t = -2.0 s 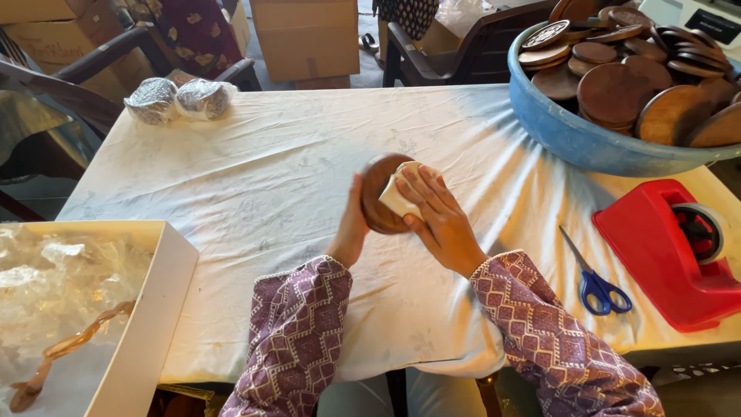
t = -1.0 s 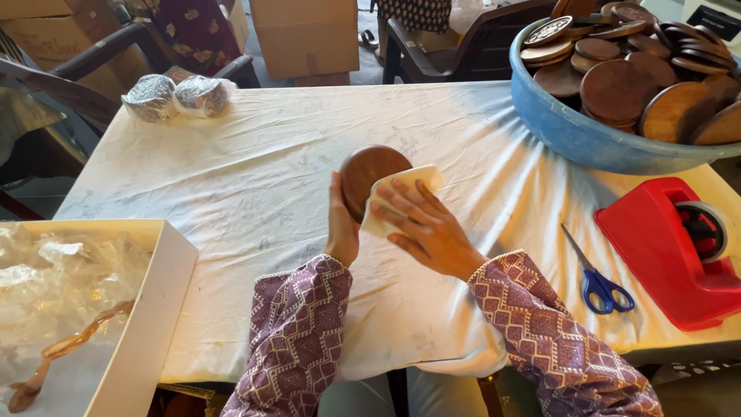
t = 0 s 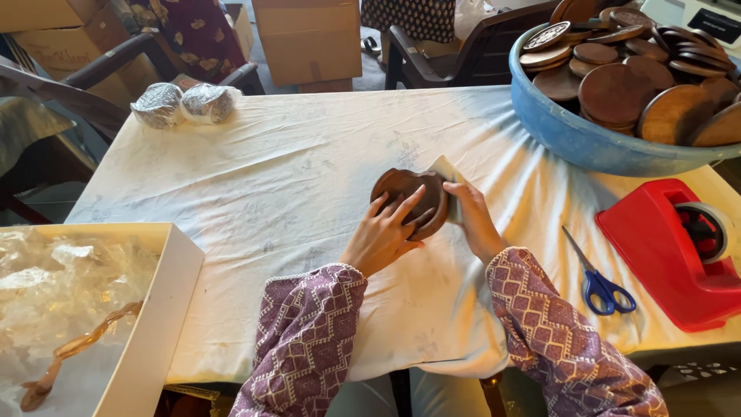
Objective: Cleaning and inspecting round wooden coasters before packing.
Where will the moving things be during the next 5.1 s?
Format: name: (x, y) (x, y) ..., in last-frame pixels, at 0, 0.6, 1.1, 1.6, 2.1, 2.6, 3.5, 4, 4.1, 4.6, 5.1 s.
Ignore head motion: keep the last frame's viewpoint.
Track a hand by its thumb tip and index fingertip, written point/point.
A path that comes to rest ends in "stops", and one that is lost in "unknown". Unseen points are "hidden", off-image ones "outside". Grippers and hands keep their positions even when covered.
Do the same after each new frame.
round wooden coaster holder: (410, 202) (413, 222) (408, 219) (400, 210) (396, 213) (401, 189) (400, 203) (395, 197) (405, 200) stops
cream wiping cloth: (448, 183) (450, 187) (455, 181) (426, 192) (408, 203) (427, 187) (413, 188) (412, 193) (425, 185) (427, 182) (445, 198)
left hand: (424, 249)/(411, 224) (405, 205)/(399, 179) (376, 233)/(385, 215) (392, 190)/(401, 195) (382, 186)/(400, 196) (404, 199)/(415, 197) (375, 188)/(404, 179) (381, 194)/(410, 190) (385, 194)/(415, 191) (390, 195)/(421, 194) (430, 233)/(420, 223)
right hand: (449, 183)/(436, 181) (445, 192)/(445, 179) (457, 175)/(452, 173) (425, 206)/(425, 179) (408, 228)/(400, 205) (421, 207)/(419, 180) (412, 210)/(416, 168) (398, 223)/(413, 170) (416, 205)/(430, 161) (425, 199)/(432, 156) (440, 184)/(418, 182)

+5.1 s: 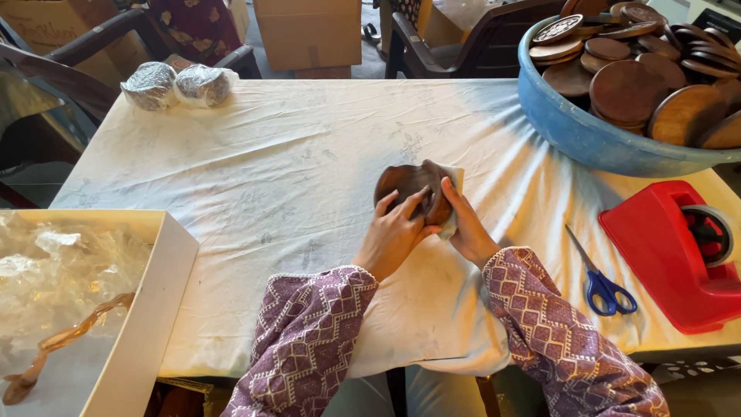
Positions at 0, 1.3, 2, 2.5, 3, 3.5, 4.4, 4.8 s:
round wooden coaster holder: (413, 193) (410, 198) (394, 184) (405, 183) (396, 184) (378, 177) (393, 185) (420, 227)
cream wiping cloth: (453, 195) (437, 197) (415, 213) (433, 217) (415, 214) (435, 196) (430, 192) (425, 193)
left hand: (437, 231)/(425, 219) (392, 183)/(417, 182) (363, 176)/(393, 176) (416, 197)/(380, 157) (374, 175)/(377, 161) (329, 168)/(374, 160) (361, 177)/(379, 165) (393, 186)/(423, 202)
right hand: (448, 180)/(424, 177) (450, 195)/(430, 189) (404, 222)/(411, 209) (433, 197)/(419, 198) (403, 227)/(408, 207) (434, 190)/(446, 171) (423, 197)/(426, 176) (441, 201)/(423, 173)

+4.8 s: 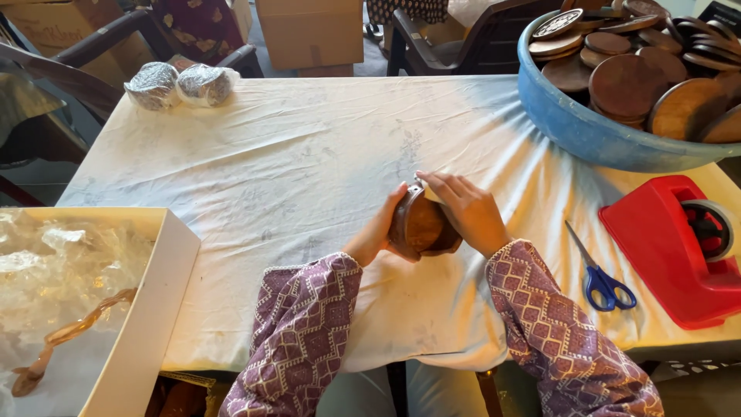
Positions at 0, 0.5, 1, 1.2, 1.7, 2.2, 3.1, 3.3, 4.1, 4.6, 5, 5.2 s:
round wooden coaster holder: (421, 222) (407, 198) (403, 199) (406, 204) (400, 187) (414, 203) (406, 213) (393, 219) (419, 191) (413, 183) (412, 181) (399, 180)
cream wiping cloth: (426, 189) (444, 185) (412, 191) (417, 194) (413, 209) (438, 210) (479, 189) (468, 207) (466, 203) (461, 202) (461, 186) (426, 202)
left hand: (395, 181)/(425, 198) (372, 175)/(402, 187) (366, 173)/(397, 183) (372, 177)/(399, 185) (375, 179)/(381, 160) (396, 185)/(406, 177) (390, 188)/(373, 171) (401, 226)/(363, 169) (386, 194)/(370, 190) (408, 213)/(375, 162) (420, 213)/(386, 154) (428, 215)/(403, 162)
right hand: (442, 197)/(424, 169) (432, 186)/(437, 163) (419, 219)/(402, 184) (410, 230)/(399, 189) (408, 215)/(406, 207) (443, 186)/(427, 190) (485, 174)/(475, 155) (454, 177)/(448, 177) (454, 176)/(460, 185) (442, 184)/(452, 182) (452, 175)/(468, 160) (432, 200)/(432, 182)

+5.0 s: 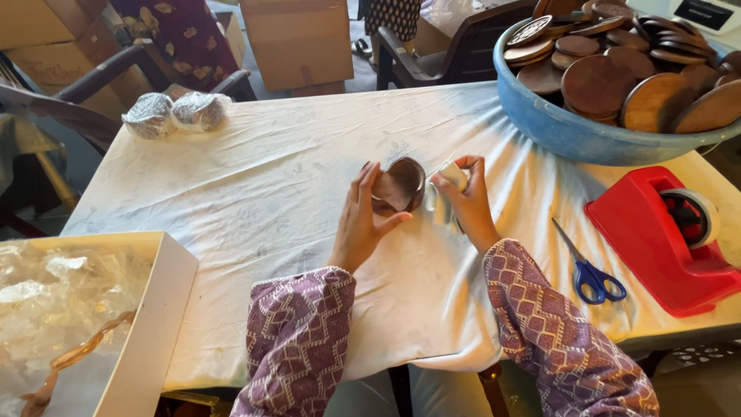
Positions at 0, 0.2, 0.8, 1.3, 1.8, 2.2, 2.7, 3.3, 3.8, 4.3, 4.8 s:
round wooden coaster holder: (397, 188) (382, 186) stops
cream wiping cloth: (446, 190) (413, 208) (321, 179) (329, 182) (327, 181) (324, 182) (323, 180) (331, 186) (327, 188) stops
dark reddish wooden coaster: (595, 85) (595, 85) (595, 85) (565, 88) (438, 118) (377, 175) (455, 103) (546, 69) stops
carved brown wooden coaster: (656, 102) (656, 102) (656, 102) (656, 102) (656, 102) (656, 102) (656, 102) (656, 102) (637, 104) (625, 105) (475, 210)
left hand: (407, 218)/(370, 164) (415, 220)/(387, 170) (308, 178)/(305, 174) (312, 179)/(311, 177) (310, 178)/(308, 175) (308, 178)/(307, 177) (307, 178)/(307, 177) (314, 182)/(313, 181) stops
right hand: (436, 180)/(452, 164) (418, 205)/(417, 188) (539, 106)/(602, 58) (551, 110)/(600, 75) (473, 139)/(460, 120) (409, 199)/(393, 181) (482, 126)/(478, 112) (570, 71)/(586, 46) (662, 73)/(652, 54) (635, 104)/(627, 86) (490, 234)/(477, 219)

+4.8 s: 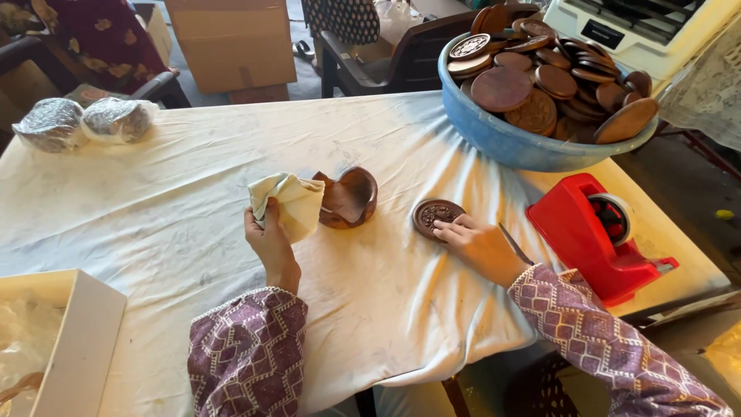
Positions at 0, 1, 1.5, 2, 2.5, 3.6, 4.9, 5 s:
carved brown wooden coaster: (439, 219) (340, 190) (339, 191) (498, 105) (553, 100) (530, 109) (561, 79) (515, 98)
brown rimmed wooden coaster: (626, 120) (626, 120) (626, 120) (626, 120) (626, 120) (649, 95) (417, 174) (417, 174)
left hand: (269, 198)/(268, 197) (264, 197)/(266, 196) (265, 198)/(265, 196) (267, 198)/(267, 196) (271, 200)/(271, 197) (270, 212)/(269, 209) (279, 214)/(279, 211) (281, 214)/(281, 211)
right hand: (453, 241)/(441, 227) (361, 216)/(353, 203) (355, 212)/(353, 202) (508, 117)/(517, 103) (573, 90)/(579, 72) (659, 74)/(676, 96) (561, 83)/(572, 89) (529, 102)/(535, 99)

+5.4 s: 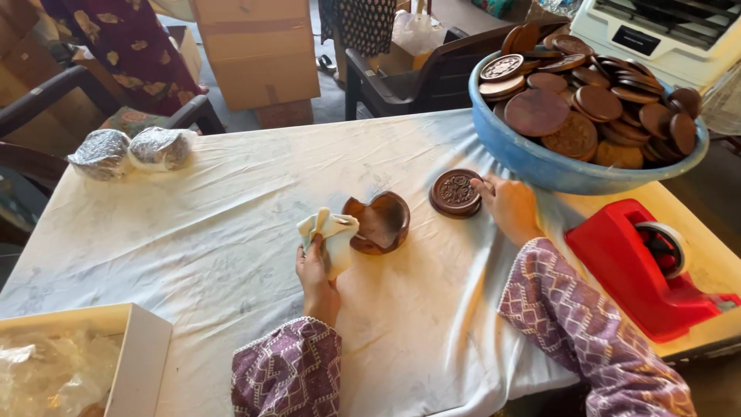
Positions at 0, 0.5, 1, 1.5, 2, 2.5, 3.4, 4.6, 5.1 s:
dark reddish wooden coaster: (536, 112) (536, 112) (550, 116) (551, 120) (453, 164) (453, 180) stops
carved golden-brown wooden coaster: (572, 136) (572, 136) (572, 136) (572, 136) (572, 136) (572, 136) (481, 232) (484, 233) hidden
carved brown wooden coaster: (619, 155) (619, 155) (619, 155) (619, 155) (619, 155) (619, 155) (619, 155) (564, 135) (479, 230)
right hand: (473, 186)/(481, 182) (449, 205)/(455, 175) (518, 154)/(528, 123) (551, 132)/(585, 98) (470, 179)/(464, 173) (503, 155)/(513, 141) (496, 229)/(496, 216) (584, 144)/(592, 130) (509, 236)/(505, 227)

